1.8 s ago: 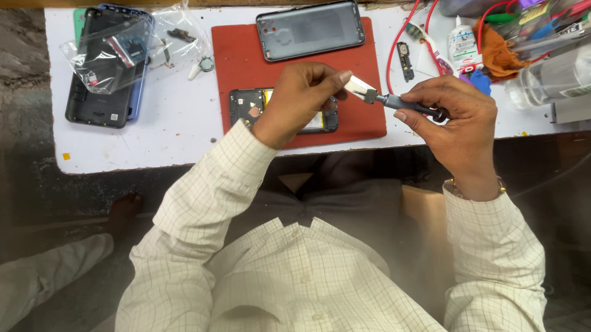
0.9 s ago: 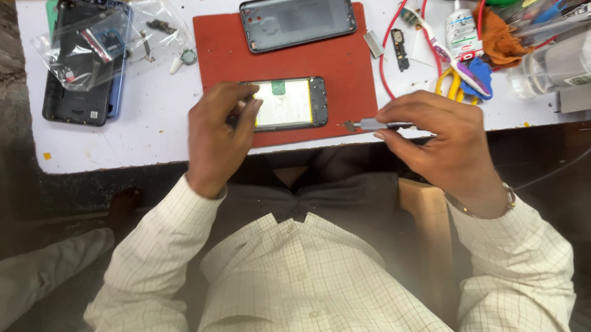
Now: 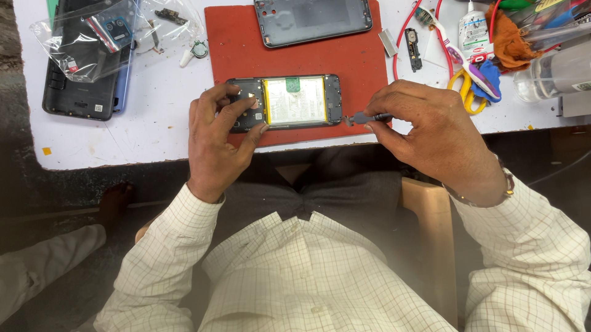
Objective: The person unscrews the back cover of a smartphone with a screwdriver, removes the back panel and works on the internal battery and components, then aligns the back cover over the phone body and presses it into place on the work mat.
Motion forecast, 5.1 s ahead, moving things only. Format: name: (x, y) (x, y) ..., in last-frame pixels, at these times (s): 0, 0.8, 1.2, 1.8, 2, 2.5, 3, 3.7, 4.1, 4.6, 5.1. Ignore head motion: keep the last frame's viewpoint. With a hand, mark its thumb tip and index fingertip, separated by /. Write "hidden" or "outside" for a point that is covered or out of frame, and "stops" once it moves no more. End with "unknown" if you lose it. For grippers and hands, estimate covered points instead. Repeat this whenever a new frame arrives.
grey precision screwdriver: (368, 118) (349, 110) (350, 110) (354, 102) (348, 111) (350, 112) (353, 107) (353, 106) (351, 109) stops
left hand: (263, 129)/(251, 103) (270, 126)/(256, 98) (345, 129)/(335, 48) (334, 90)/outside (335, 125)/(328, 35) (316, 133)/(314, 94) (319, 132)/(314, 93) (318, 130)/(314, 92) stops
right hand: (369, 123)/(369, 113) (342, 114)/(349, 101) (345, 124)/(331, 93) (333, 113)/(336, 80) (347, 124)/(329, 96) (345, 134)/(324, 101) (347, 116)/(342, 96) (340, 111)/(345, 95) (349, 123)/(329, 98) (350, 114)/(345, 104) (344, 111)/(337, 98)

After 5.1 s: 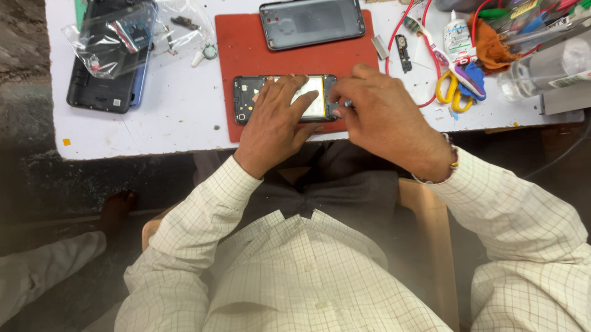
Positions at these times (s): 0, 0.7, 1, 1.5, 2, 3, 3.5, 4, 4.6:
grey precision screwdriver: (345, 104) (436, 88) (429, 97) (419, 102) (421, 76) (480, 73) (463, 76) (445, 81) (442, 83)
grey phone back cover: (312, 21) (312, 21) (312, 21) (312, 21) (312, 21) (394, 24) (390, 28) stops
left hand: (319, 128)/(315, 92) (236, 46)/(225, 41) (232, 40)/(223, 45) (250, 53)/(248, 49) (273, 48)/(261, 24) (353, 37)/(359, 29) (281, 41)/(281, 31) (185, 54)/(179, 50) (221, 52)/(214, 47)
right hand: (342, 109)/(335, 97) (427, 85)/(442, 75) (423, 99)/(438, 85) (414, 101)/(424, 94) (441, 77)/(432, 69) (496, 85)/(495, 79) (480, 85)/(479, 79) (466, 89)/(465, 81) (461, 90)/(459, 83)

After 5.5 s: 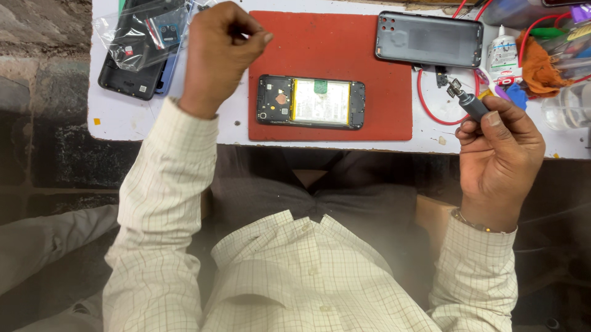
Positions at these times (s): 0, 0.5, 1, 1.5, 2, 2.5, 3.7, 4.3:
grey precision screwdriver: (472, 106) (402, 104) (400, 108) (401, 104) (408, 103) (405, 123) (385, 96) (379, 90)
left hand: (270, 32)/(260, 35) (325, 84)/(307, 73) (347, 84)/(330, 70) (348, 83)/(332, 70) (352, 86)/(338, 72) (281, 112)/(275, 105) (287, 114)/(282, 105) (287, 115)/(283, 106)
right hand: (493, 114)/(490, 107) (416, 115)/(420, 97) (404, 121)/(411, 104) (403, 116)/(414, 101) (420, 106)/(427, 93) (400, 127)/(406, 107) (380, 104)/(382, 82) (363, 98)/(369, 77)

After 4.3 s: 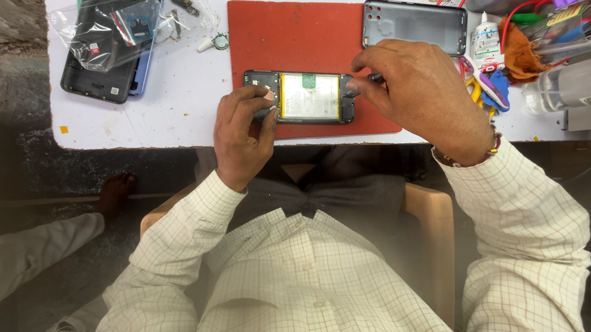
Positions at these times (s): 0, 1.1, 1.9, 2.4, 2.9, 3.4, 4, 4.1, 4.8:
grey precision screwdriver: (368, 81) (361, 76) (364, 75) (358, 77) (361, 74) (365, 64) (363, 64) (363, 64) (364, 80)
left hand: (274, 110)/(269, 101) (350, 83)/outside (302, 129)/(297, 80) (298, 124)/(297, 71) (335, 57)/outside (345, 61)/outside (309, 131)/(303, 56) stops
right hand: (351, 90)/(356, 68) (342, 89)/(346, 50) (345, 81)/(347, 58) (345, 90)/(348, 53) (338, 82)/(344, 35) (339, 72)/(350, 23) (348, 72)/(348, 35) (353, 77)/(354, 38) (368, 91)/(355, 77)

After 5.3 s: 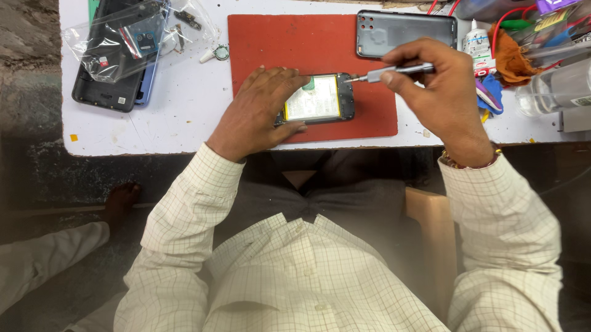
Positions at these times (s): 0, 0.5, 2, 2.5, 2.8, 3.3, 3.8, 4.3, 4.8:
grey precision screwdriver: (392, 73) (422, 81) (395, 99) (404, 94) (416, 96) (421, 96) (365, 111) stops
opened smartphone with exposed battery: (301, 100) (307, 41) (294, 94) (300, 97) stops
left hand: (305, 129)/(304, 77) (306, 48)/(289, 31) (287, 120)/(299, 101) (235, 85)/(235, 75) (229, 91)/(218, 87) (230, 83)/(222, 85) (307, 107)/(293, 96) (307, 106)/(288, 93) (310, 108)/(293, 98)
right hand: (384, 74)/(387, 59) (439, 82)/(434, 77) (393, 105)/(403, 86) (405, 97)/(417, 81) (420, 98)/(429, 90) (425, 99)/(436, 87) (371, 118)/(382, 100) (366, 116)/(377, 96) (366, 114)/(376, 91)

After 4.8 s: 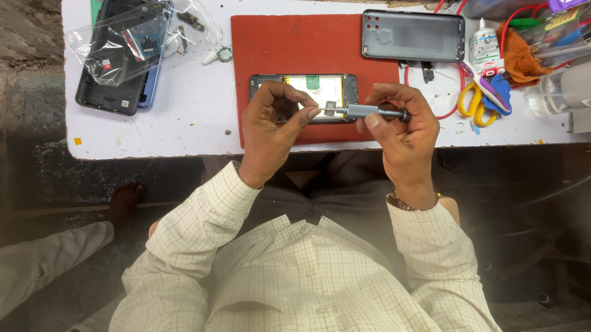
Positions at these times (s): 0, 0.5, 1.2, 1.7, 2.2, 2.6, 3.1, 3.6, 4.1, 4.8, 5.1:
grey precision screwdriver: (367, 112) (387, 110) (391, 117) (389, 114) (376, 110) (364, 104) stops
left hand: (314, 109)/(297, 99) (308, 105)/(305, 96) (312, 112)/(309, 106) (312, 112)/(310, 105) (314, 112)/(311, 105) (316, 110)/(310, 100) (332, 111)/(330, 84) (340, 122)/(334, 84) (350, 96)/(333, 1) (326, 125)/(330, 91) (331, 126)/(334, 92)
right hand: (371, 115)/(381, 92) (390, 112)/(404, 95) (386, 122)/(390, 100) (385, 121)/(388, 100) (365, 118)/(365, 101) (354, 112)/(352, 89) (356, 110)/(360, 93) (348, 109)/(348, 89) (340, 119)/(351, 75) (354, 115)/(352, 91) (347, 108)/(353, 90)

